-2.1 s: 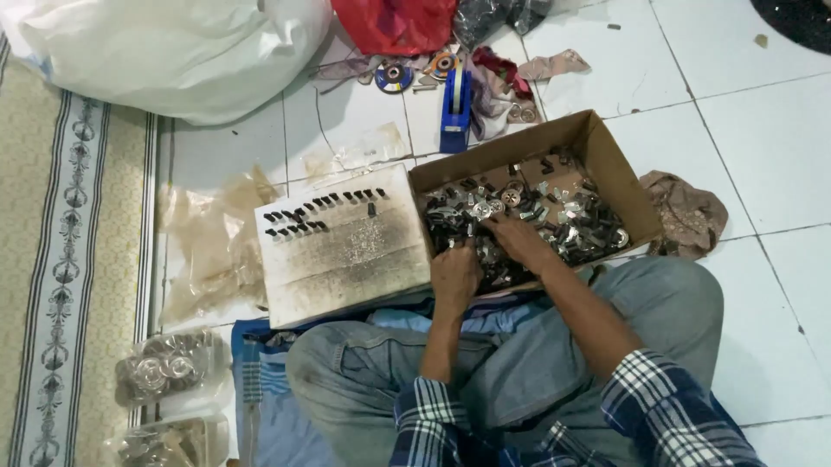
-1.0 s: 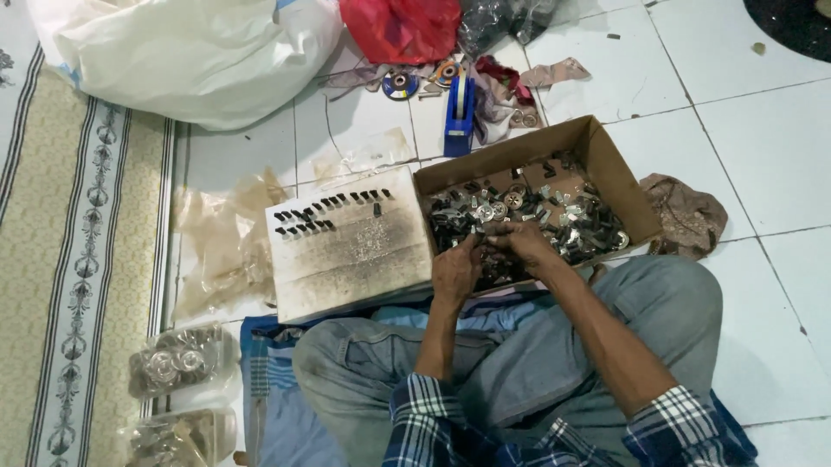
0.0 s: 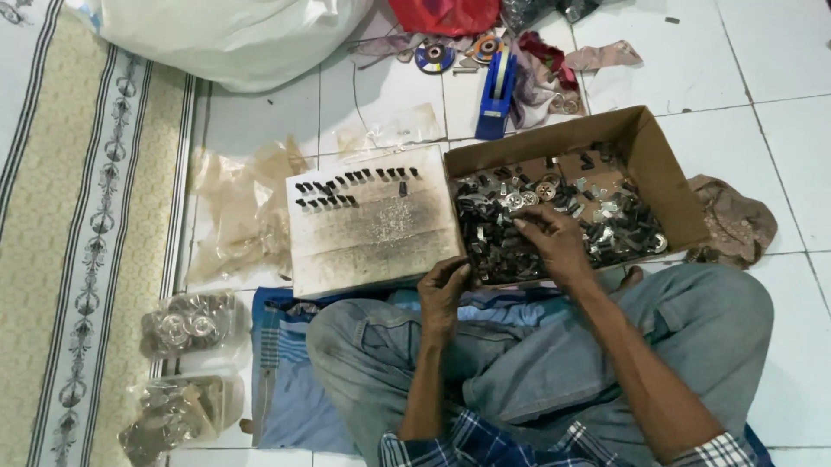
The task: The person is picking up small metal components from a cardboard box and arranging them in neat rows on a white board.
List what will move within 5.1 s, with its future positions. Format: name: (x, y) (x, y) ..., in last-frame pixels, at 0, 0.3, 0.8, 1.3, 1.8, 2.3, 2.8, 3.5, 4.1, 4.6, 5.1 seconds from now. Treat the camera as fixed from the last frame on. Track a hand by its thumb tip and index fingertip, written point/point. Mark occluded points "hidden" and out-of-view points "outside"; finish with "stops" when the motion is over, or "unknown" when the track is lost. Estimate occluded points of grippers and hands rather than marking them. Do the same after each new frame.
small black metal clip: (517, 221) (483, 249) (474, 258) (471, 259) (480, 259) (391, 201) (368, 195) (368, 215) stops
left hand: (467, 268)/(466, 260) (464, 265)/(464, 256) (460, 267)/(459, 258) (460, 266)/(457, 258) (464, 265)/(461, 258) (362, 221)/(369, 216) (335, 208)/(338, 202) (364, 226)/(358, 216) (493, 285)/(481, 264) (497, 275)/(493, 258) (493, 273)/(490, 248)
right hand: (517, 225)/(517, 215) (492, 246)/(491, 234) (475, 255)/(472, 248) (473, 254)/(466, 247) (478, 255)/(462, 255) (379, 204)/(371, 199) (359, 201)/(344, 189) (471, 196)/(469, 188) (501, 269)/(514, 243) (516, 259)/(524, 244) (506, 246)/(505, 249)

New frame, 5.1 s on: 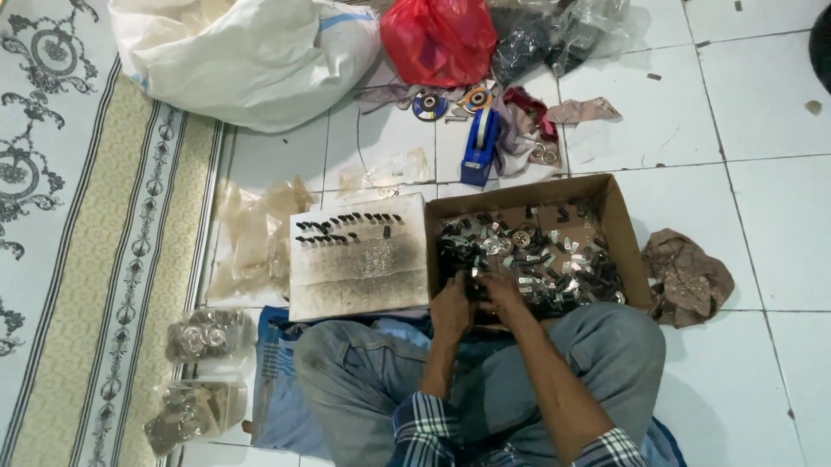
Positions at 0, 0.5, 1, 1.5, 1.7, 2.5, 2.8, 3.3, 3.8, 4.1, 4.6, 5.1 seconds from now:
left hand: (463, 298)/(463, 272) (463, 297)/(458, 277) (465, 295)/(464, 277) (466, 292)/(468, 267) (474, 291)/(475, 281) (471, 295)/(472, 280) (472, 296)/(474, 289) (478, 312)/(475, 296) (472, 304)/(472, 288) (477, 302)/(470, 291) stops
right hand: (477, 273)/(480, 274) (488, 267)/(489, 260) (490, 262)/(491, 260) (476, 275)/(481, 272) (481, 271)/(484, 285) (482, 283)/(481, 279) (480, 282)/(480, 277) (480, 304)/(488, 297) (490, 285)/(494, 280) (523, 274)/(521, 264) (533, 274)/(538, 279) (523, 269)/(522, 261)

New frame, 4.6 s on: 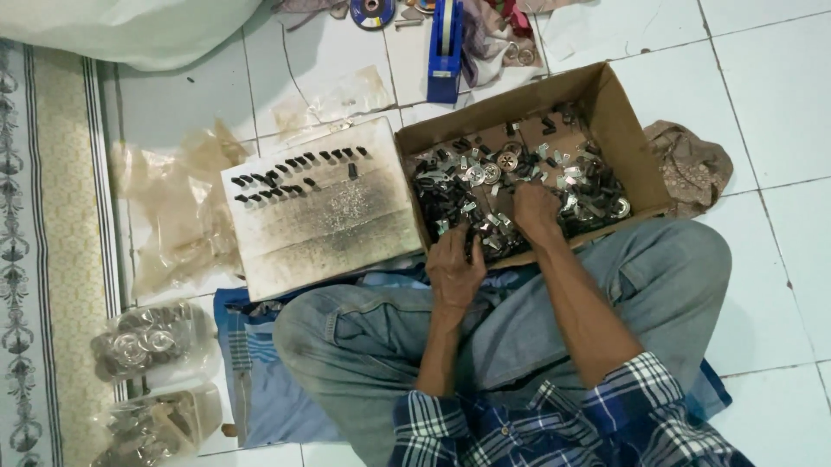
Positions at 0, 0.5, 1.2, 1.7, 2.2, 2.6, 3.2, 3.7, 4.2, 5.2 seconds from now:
right hand: (520, 198)/(526, 203) (513, 194)/(509, 186) (459, 164)/(458, 153) (473, 200)/(468, 186) (490, 232)/(490, 224) (497, 217)/(509, 209) (502, 214)/(506, 217) (498, 207)/(503, 210) (502, 208)/(507, 213) (496, 215)/(499, 213)

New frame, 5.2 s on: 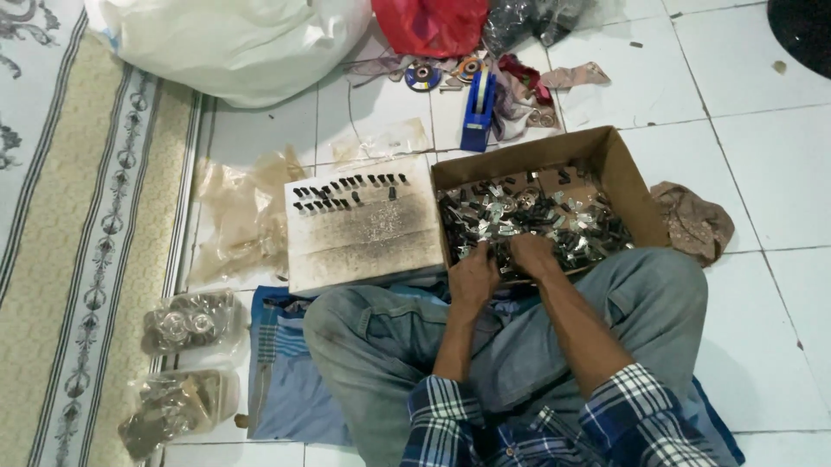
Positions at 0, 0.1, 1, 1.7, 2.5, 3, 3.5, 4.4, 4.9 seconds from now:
small black metal clip: hidden hidden (493, 231) (490, 229) (494, 237) (484, 230) (376, 176) (373, 195) (373, 195)
left hand: (493, 257)/(487, 246) (490, 258)/(484, 245) (489, 237)/(491, 233) (483, 237)/(486, 233) (492, 240)/(490, 237) (478, 235)/(483, 233) (376, 180)/(370, 186) (382, 189)/(381, 188) (493, 232)/(498, 220)
right hand: (515, 253)/(518, 252) (512, 245)/(515, 245) (496, 246)/(495, 233) (491, 240)/(495, 230) (504, 242)/(498, 234) (489, 238)/(489, 230) (392, 182)/(385, 171) (402, 182)/(395, 158) (541, 220)/(557, 225)

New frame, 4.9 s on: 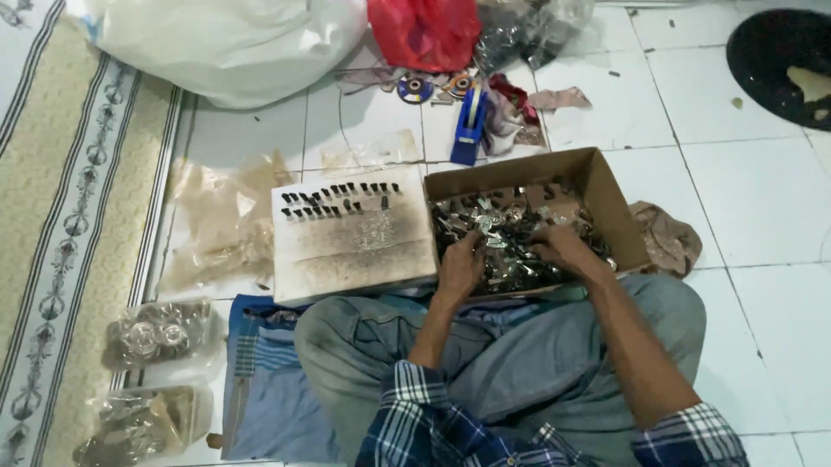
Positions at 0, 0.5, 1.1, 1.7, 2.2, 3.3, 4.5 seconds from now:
left hand: (478, 249)/(483, 237) (470, 277)/(473, 262) (477, 273)/(472, 270) (473, 272)/(476, 257) (480, 283)/(475, 262) (481, 280)/(477, 259) (486, 261)/(485, 245)
right hand: (524, 236)/(538, 241) (506, 260)/(514, 263) (517, 276)/(517, 277) (505, 243)/(500, 238) (528, 258)/(530, 258) (518, 249)/(530, 259) (493, 251)/(495, 246)

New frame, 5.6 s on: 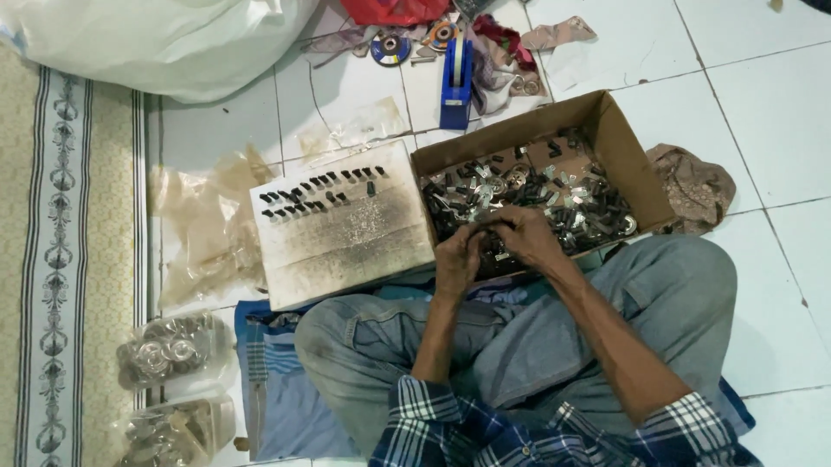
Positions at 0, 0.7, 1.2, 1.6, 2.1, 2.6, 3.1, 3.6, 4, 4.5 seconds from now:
small black metal clip: (486, 226) (415, 208) (366, 180) (364, 175) (361, 189) stops
left hand: (476, 228)/(479, 228) (401, 233)/(386, 205) (368, 219)/(350, 190) (367, 220)/(347, 189) (389, 212)/(381, 194) (483, 247)/(474, 221) (486, 250)/(479, 238) (489, 243)/(480, 235) (489, 253)/(478, 242) (493, 253)/(478, 248)
right hand: (495, 228)/(485, 219) (415, 209)/(411, 201) (362, 180)/(356, 174) (365, 181)/(351, 165) (501, 176)/(498, 164) (501, 216)/(503, 218) (495, 223)/(502, 213) (497, 232)/(499, 229) (486, 233)/(489, 234) (488, 231)/(490, 227)

